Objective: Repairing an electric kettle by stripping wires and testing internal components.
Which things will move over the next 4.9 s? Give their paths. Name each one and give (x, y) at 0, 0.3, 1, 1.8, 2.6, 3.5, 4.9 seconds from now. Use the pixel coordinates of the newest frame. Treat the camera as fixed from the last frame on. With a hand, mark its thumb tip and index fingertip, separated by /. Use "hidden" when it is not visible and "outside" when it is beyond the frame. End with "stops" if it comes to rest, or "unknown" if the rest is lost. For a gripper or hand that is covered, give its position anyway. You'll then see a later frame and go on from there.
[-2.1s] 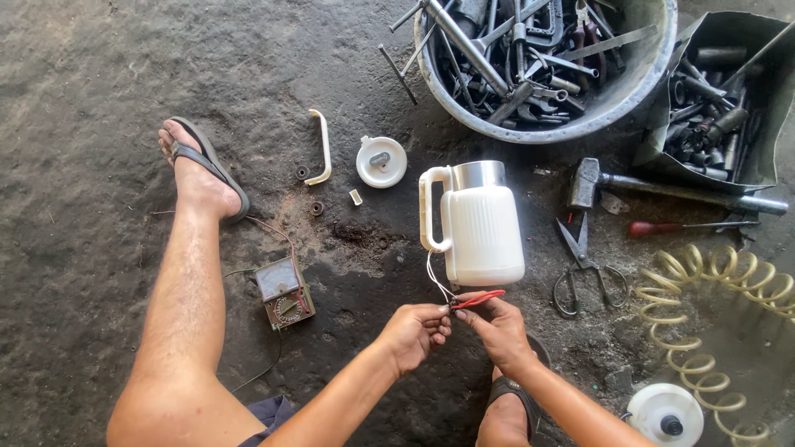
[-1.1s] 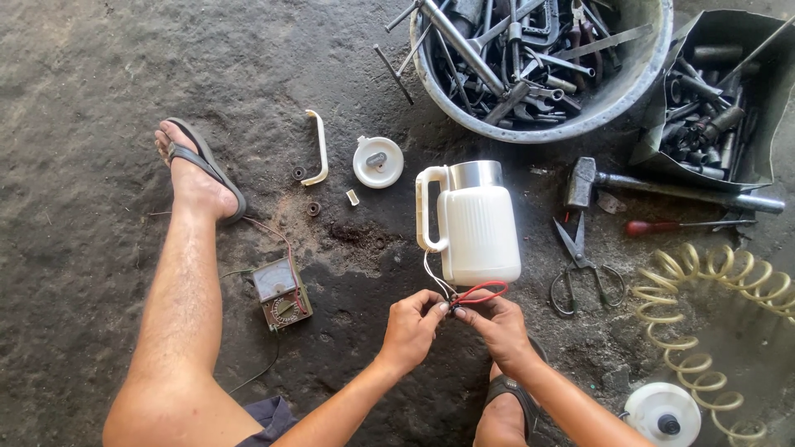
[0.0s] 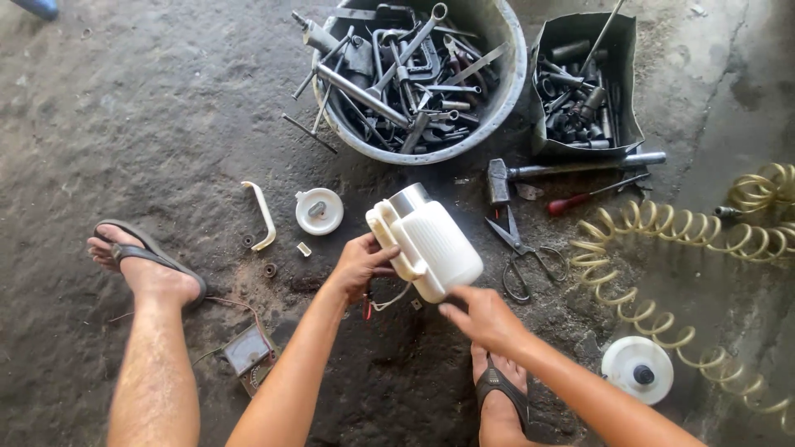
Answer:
white electric kettle: (429, 243) (456, 219) (683, 321) (689, 411) (700, 391) (693, 388) (732, 263)
small black kettle switch with red and white wires: (369, 302) (451, 335) (510, 331) (572, 326) (580, 289) (580, 284) (596, 330)
left hand: (397, 248)/(398, 238) (475, 276)/(477, 254) (611, 327)/(650, 321) (640, 315)/(681, 297) (474, 222)/(481, 206) (509, 245)/(520, 230) (569, 275)/(580, 256)
right hand: (443, 313)/(448, 302) (474, 258)/(489, 241) (684, 385)/(659, 327) (694, 391)/(700, 354) (697, 368)/(711, 337) (685, 353)/(700, 339) outside/(792, 322)

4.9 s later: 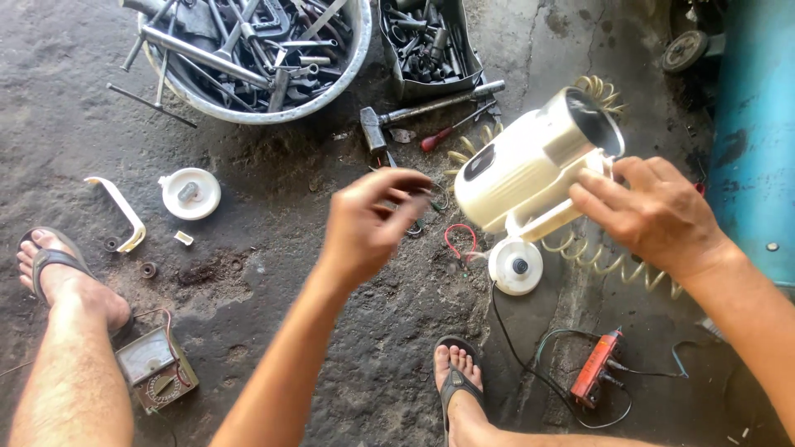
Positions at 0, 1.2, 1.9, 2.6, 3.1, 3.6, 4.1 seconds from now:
white electric kettle: (537, 164) (566, 272) (585, 268) (562, 250) (562, 253) (607, 285) (594, 279)
small black kettle switch with red and white wires: (467, 255) (532, 342) hidden hidden hidden (605, 359) hidden
left hand: (424, 198)/(428, 179) (566, 300)/(554, 209) (574, 313)/(580, 201) (541, 293)/(533, 179) (545, 300)/(534, 183) (498, 285)/(486, 205) (379, 234)/(373, 206)
right hand: (601, 200)/(577, 184) (602, 283)/(634, 248) (593, 313)/(602, 310) (551, 303)/(579, 302) (551, 312)/(583, 304) (633, 333)/(655, 326) (643, 333)/(651, 324)

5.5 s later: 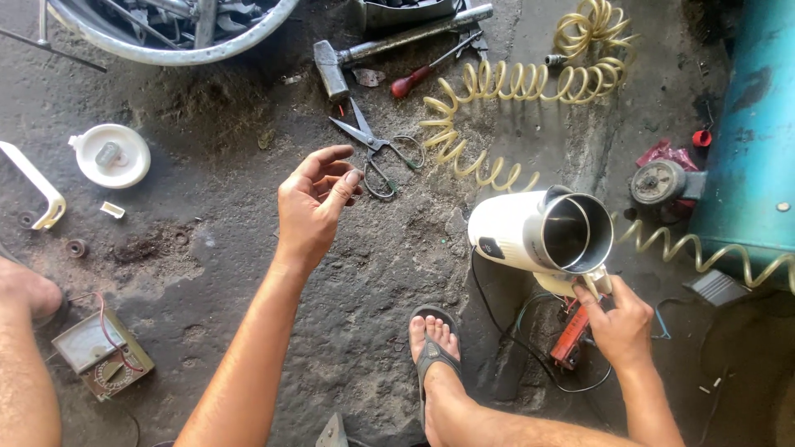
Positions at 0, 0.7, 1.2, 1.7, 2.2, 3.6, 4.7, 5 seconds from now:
white electric kettle: (540, 233) (537, 237) (585, 228) (769, 202) (681, 329) (192, 153) (187, 141) (187, 141)
small black kettle switch with red and white wires: hidden hidden (536, 303) (591, 323) (460, 365) (265, 285) (244, 289) (232, 295)
left hand: (356, 174)/(350, 151) (353, 171)/(349, 150) (350, 167)/(345, 146) (376, 155)/(375, 126) (337, 277)/(337, 239) (245, 269)/(241, 257) (221, 274)/(213, 258) (224, 278)/(197, 263)
right hand: (580, 288)/(594, 282) (577, 287)/(594, 274) (634, 278)/(648, 268) (773, 218)/(761, 197) (750, 103)/(691, 96) (302, 164)/(293, 170) (248, 271)/(244, 278) (233, 282)/(230, 285)

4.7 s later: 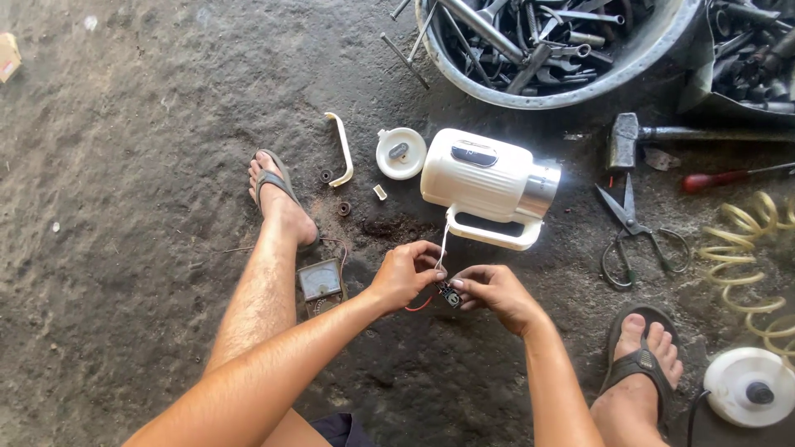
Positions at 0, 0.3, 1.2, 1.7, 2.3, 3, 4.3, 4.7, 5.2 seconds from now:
small black kettle switch with red and white wires: (450, 293) (439, 294) (417, 272) (412, 270) (416, 269) (415, 261) (419, 262) stops
left hand: (441, 273)/(441, 256) (442, 280)/(430, 255) (421, 288)/(421, 253) (415, 291)/(415, 254) (422, 292)/(420, 260) (421, 285)/(418, 247) (426, 285)/(424, 246) (425, 285)/(423, 251) (416, 273)/(431, 240)
right hand: (460, 280)/(452, 282) (444, 283)/(440, 281) (426, 272)/(425, 272) (429, 275)/(425, 266) (427, 272)/(429, 264) (429, 274)/(430, 255) (433, 268)/(434, 254) (431, 270)/(434, 255) (433, 256)/(429, 264)

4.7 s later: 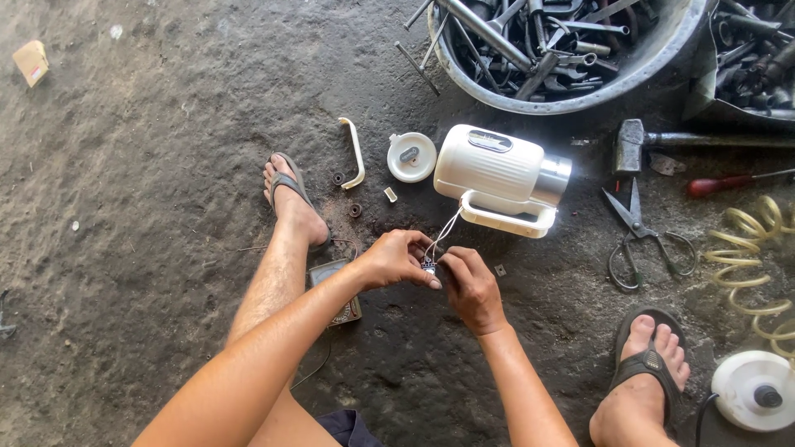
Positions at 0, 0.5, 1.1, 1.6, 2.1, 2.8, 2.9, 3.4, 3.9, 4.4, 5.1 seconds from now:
small black kettle switch with red and white wires: (429, 264) (432, 260) (427, 261) (430, 259) (427, 255) (441, 259) (445, 255) (460, 248) (470, 243) (449, 251) (448, 253)
left hand: (435, 286)/(434, 254) (427, 274)/(442, 242) (433, 283)/(435, 239) (424, 274)/(438, 240) (432, 277)/(434, 234) (440, 277)/(447, 237) (450, 271)/(447, 233) (469, 270)/(459, 228) (459, 256)/(459, 242) (455, 276)/(452, 227) (445, 267)/(451, 222)
right hand: (441, 271)/(444, 256) (444, 259)/(439, 267) (443, 266)/(442, 252) (443, 254)/(441, 261) (442, 262)/(443, 247) (456, 256)/(450, 255) (458, 252)/(450, 251) (473, 244)/(475, 240) (482, 237)/(475, 234) (462, 254)/(461, 243) (467, 244)/(460, 243)

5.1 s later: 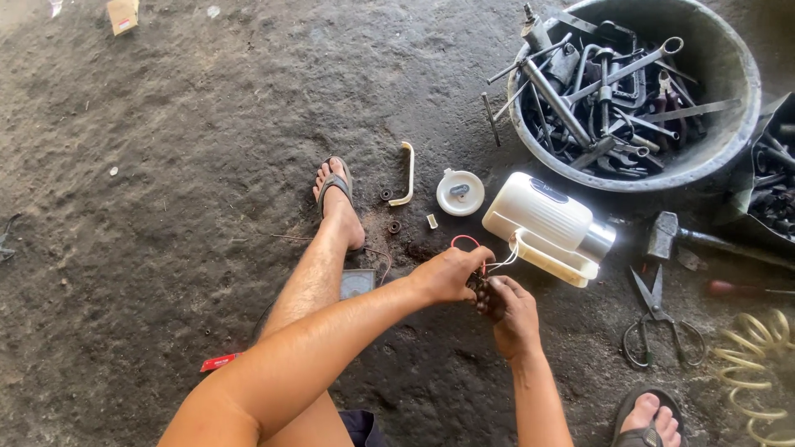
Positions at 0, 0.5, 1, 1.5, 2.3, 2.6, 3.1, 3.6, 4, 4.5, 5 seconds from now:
left hand: (474, 296)/(490, 256) (477, 302)/(484, 256) (476, 290)/(489, 269) (476, 304)/(479, 268) (471, 303)/(475, 274) (469, 295)/(473, 269) (465, 297)/(475, 273) (468, 288)/(487, 279) (471, 280)/(480, 273) (471, 273)/(478, 271) (475, 266)/(479, 273)
right hand: (496, 281)/(489, 278) (488, 282)/(485, 280) (487, 283)/(489, 272) (485, 287)/(485, 280) (482, 286)/(484, 285) (480, 284)/(485, 283) (503, 286)/(505, 283) (503, 290)/(511, 272) (496, 293)/(491, 288) (495, 289)/(496, 280) (496, 280)/(503, 276)

